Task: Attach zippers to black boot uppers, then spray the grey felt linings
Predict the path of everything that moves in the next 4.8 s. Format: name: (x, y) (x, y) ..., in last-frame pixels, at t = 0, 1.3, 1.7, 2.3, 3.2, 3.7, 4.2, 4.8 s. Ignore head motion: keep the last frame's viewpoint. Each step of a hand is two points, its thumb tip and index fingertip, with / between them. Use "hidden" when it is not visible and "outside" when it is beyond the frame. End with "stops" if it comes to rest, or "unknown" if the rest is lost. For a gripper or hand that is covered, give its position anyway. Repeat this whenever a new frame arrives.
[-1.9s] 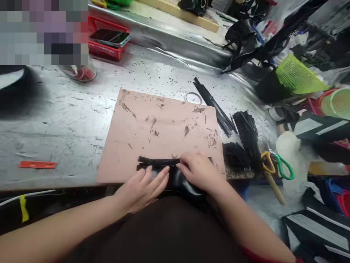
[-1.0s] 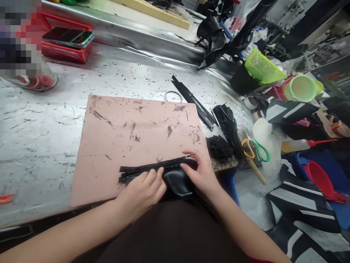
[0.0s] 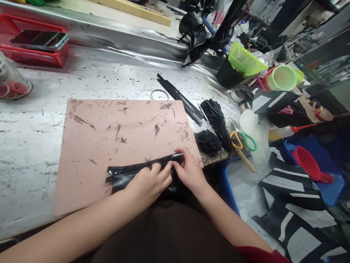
black leather boot upper: (167, 187) (161, 185) (156, 180) (180, 180) (195, 176) stops
black zipper: (145, 165) (112, 176) (171, 149) (196, 142) (210, 136) (211, 136) (208, 143) hidden
scissors with yellow and green handles: (241, 138) (241, 138) (241, 138) (243, 137) (229, 183) (228, 182) (229, 181) (223, 178)
left hand: (159, 182)/(168, 174) (168, 160)/(167, 158) (170, 156)/(164, 154) (198, 151)/(186, 148) (212, 145)/(200, 143) (215, 146)/(201, 142) (208, 149)/(214, 137) (206, 144)/(206, 149)
right hand: (176, 162)/(174, 153) (171, 156)/(168, 156) (225, 162)/(221, 163) (241, 142)/(245, 130) (238, 189)/(209, 170) (238, 185)/(210, 170) (237, 189)/(211, 170) (229, 185)/(207, 167)

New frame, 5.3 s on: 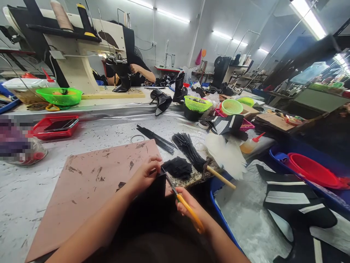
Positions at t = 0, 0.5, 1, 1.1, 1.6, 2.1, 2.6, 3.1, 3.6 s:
black leather boot upper: (151, 197) (157, 197) (160, 188) (160, 188) (150, 190) (140, 205) outside (60, 127) (114, 180)
scissors with yellow and green handles: (183, 200) (184, 201) (196, 184) (198, 179) (210, 162) stops
left hand: (161, 173)/(158, 176) (167, 172)/(167, 175) (169, 168)/(168, 168) (169, 167)/(166, 167) (153, 169)/(153, 164) (132, 207)/(142, 186) outside outside (90, 221)/(93, 214)
right hand: (177, 204)/(172, 192) (176, 197)/(172, 189) (188, 178)/(187, 178) (192, 173)/(196, 168) (165, 174)/(162, 161) (144, 214)/(139, 200) outside/(142, 249) (82, 150)/(100, 143) (135, 191)/(142, 183)

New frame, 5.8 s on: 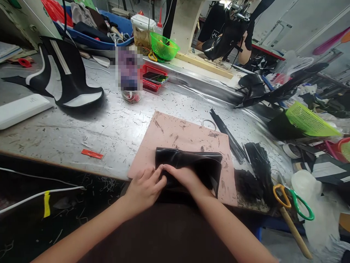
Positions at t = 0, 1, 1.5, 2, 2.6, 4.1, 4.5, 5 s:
black leather boot upper: (191, 164) (191, 164) (191, 161) (192, 160) (189, 157) (185, 152) (184, 152) (200, 162)
black zipper: hidden hidden (180, 177) (184, 175) (162, 173) (165, 169) (163, 166) (198, 167)
left hand: (160, 184)/(163, 179) (176, 193)/(178, 174) (172, 192)/(180, 175) (182, 189)/(187, 173) (190, 191)/(194, 172) (203, 196)/(201, 169) (201, 186)/(198, 170) (185, 170)/(181, 167)
right hand: (167, 164)/(170, 160) (178, 161)/(181, 158) unknown

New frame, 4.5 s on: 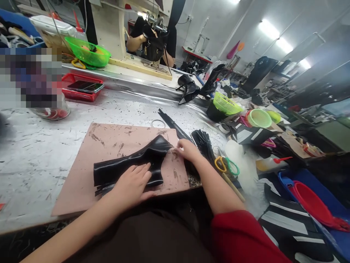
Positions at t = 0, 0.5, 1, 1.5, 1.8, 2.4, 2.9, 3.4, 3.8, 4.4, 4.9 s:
black leather boot upper: (134, 163) (136, 171) stops
black zipper: (107, 188) (135, 177) (129, 178) (126, 184) (125, 184) (124, 185) (124, 185) (126, 184) stops
thin white and yellow marking pen: hidden hidden (200, 136) (147, 172) (139, 178) (138, 179) (138, 179) (147, 172) (145, 173) stops
left hand: (154, 191)/(150, 176) (118, 186)/(116, 183) (106, 177)/(108, 175) (115, 183)/(118, 174) (116, 183)/(117, 176) (115, 183)/(116, 176) (116, 183)/(118, 175) (116, 183)/(118, 175) (117, 182)/(119, 174) stops
right hand: (177, 148)/(179, 146) (194, 146)/(196, 144) (195, 139)/(194, 139) (135, 176)/(135, 180) (132, 179)/(130, 183) (130, 179)/(129, 184) (131, 179)/(130, 184) (136, 173)/(136, 179) (134, 174)/(135, 180) stops

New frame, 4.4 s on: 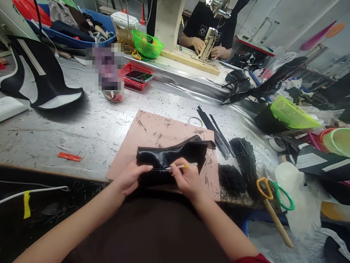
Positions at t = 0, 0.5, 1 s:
thin white and yellow marking pen: (182, 167) (181, 167) (205, 170)
right hand: (173, 165)/(172, 171) (173, 165)/(171, 171) (198, 162)/(193, 169)

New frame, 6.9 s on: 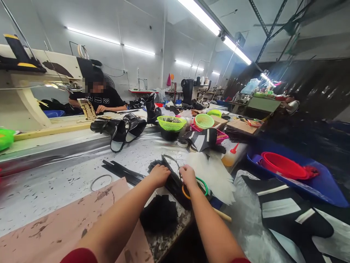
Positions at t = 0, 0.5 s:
thin black strip: (171, 159) (183, 158)
left hand: (165, 177)/(168, 178) (174, 182)/(175, 169)
right hand: (180, 168)/(181, 171) (189, 167)/(191, 168)

